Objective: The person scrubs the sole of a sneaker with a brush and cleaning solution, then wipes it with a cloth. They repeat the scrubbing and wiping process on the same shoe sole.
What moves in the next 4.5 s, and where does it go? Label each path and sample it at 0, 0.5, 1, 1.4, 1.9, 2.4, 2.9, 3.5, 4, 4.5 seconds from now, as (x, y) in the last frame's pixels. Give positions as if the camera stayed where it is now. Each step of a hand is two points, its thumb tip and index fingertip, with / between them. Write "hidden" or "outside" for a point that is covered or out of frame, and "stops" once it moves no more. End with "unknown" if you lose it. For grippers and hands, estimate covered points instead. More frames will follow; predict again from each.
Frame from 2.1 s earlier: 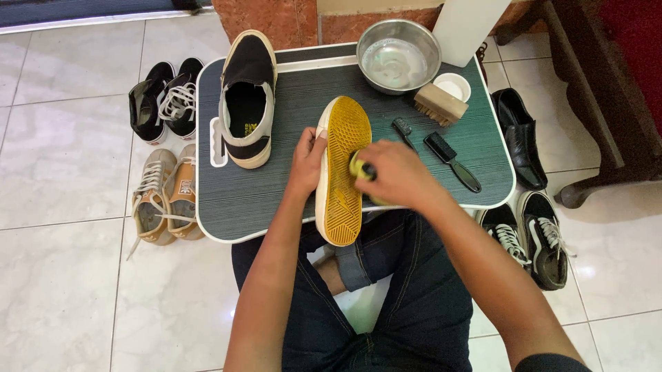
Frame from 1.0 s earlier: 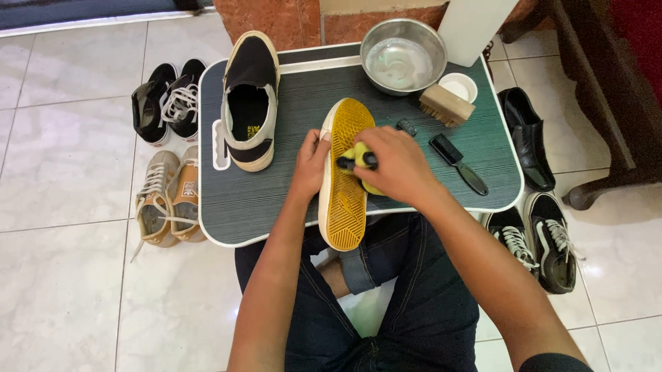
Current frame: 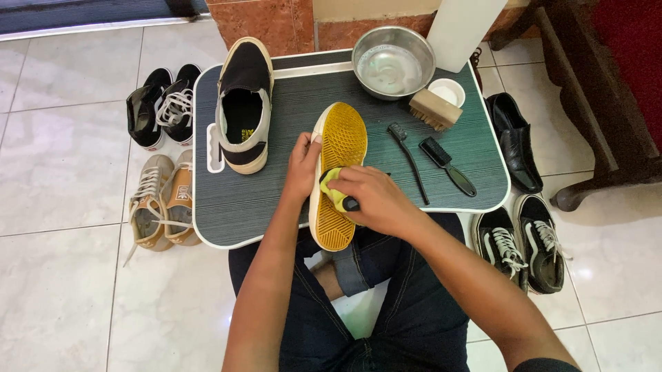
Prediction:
sneaker with yellow gum sole: (336, 176) (337, 178) (332, 171) (299, 149) (300, 146) (289, 171) (318, 165) (330, 173) stops
yellow and dark gray cloth: (337, 190) (336, 189) (411, 178) (394, 167) (332, 205) (363, 173) (310, 114) stops
long thin black brush: (411, 162) (411, 162) (411, 162) (411, 162) (411, 162) (411, 162) (417, 148) (443, 89) (426, 51) (409, 70)
left hand: (318, 138)/(321, 147) (317, 137)/(320, 147) (313, 146)/(313, 137) (272, 154)/(256, 105) (282, 151)/(267, 129) (262, 165)/(256, 147) (300, 146)/(295, 128) (313, 136)/(319, 130) stops
right hand: (344, 208)/(329, 187) (342, 206)/(332, 189) (407, 167)/(407, 157) (391, 158)/(393, 148) (322, 244)/(313, 214) (355, 174)/(358, 156) (401, 166)/(413, 149) (441, 115)/(443, 111) (428, 69)/(433, 69) (421, 82)/(426, 79)

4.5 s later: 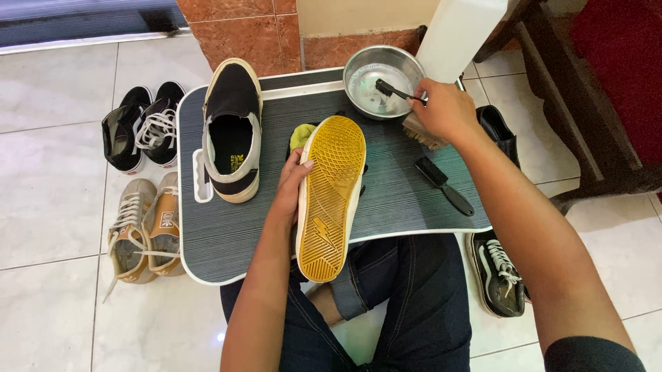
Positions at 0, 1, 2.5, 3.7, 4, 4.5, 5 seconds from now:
long thin black brush: (408, 96) (418, 82) (387, 148) (341, 210) (350, 201) (347, 206) (343, 205)
left hand: (312, 163)/(312, 157) (314, 163)/(314, 158) (320, 161)/(318, 156) (327, 164)/(318, 157) stops
right hand: (414, 101)/(418, 99) (426, 88)/(428, 86) (413, 164)/(403, 158) (344, 202)/(362, 198) (347, 195)/(366, 191) (344, 201)/(361, 195) (339, 202)/(355, 197)

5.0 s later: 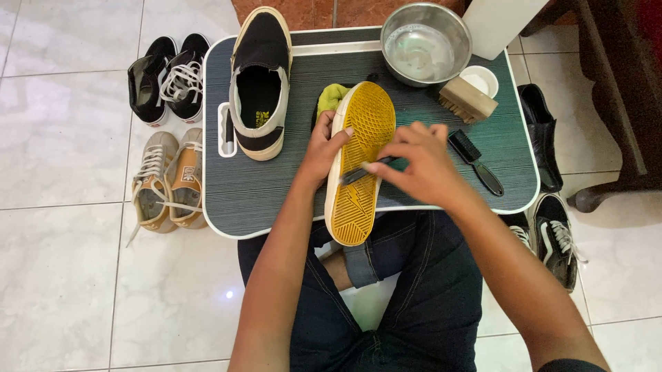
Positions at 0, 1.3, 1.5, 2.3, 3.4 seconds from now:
long thin black brush: (382, 163) (397, 162) (378, 176) (385, 166) (383, 164)
right hand: (367, 168)/(383, 165) (385, 167)/(399, 164) (367, 179)/(380, 178) (375, 170)/(387, 167) (374, 170)/(383, 165)

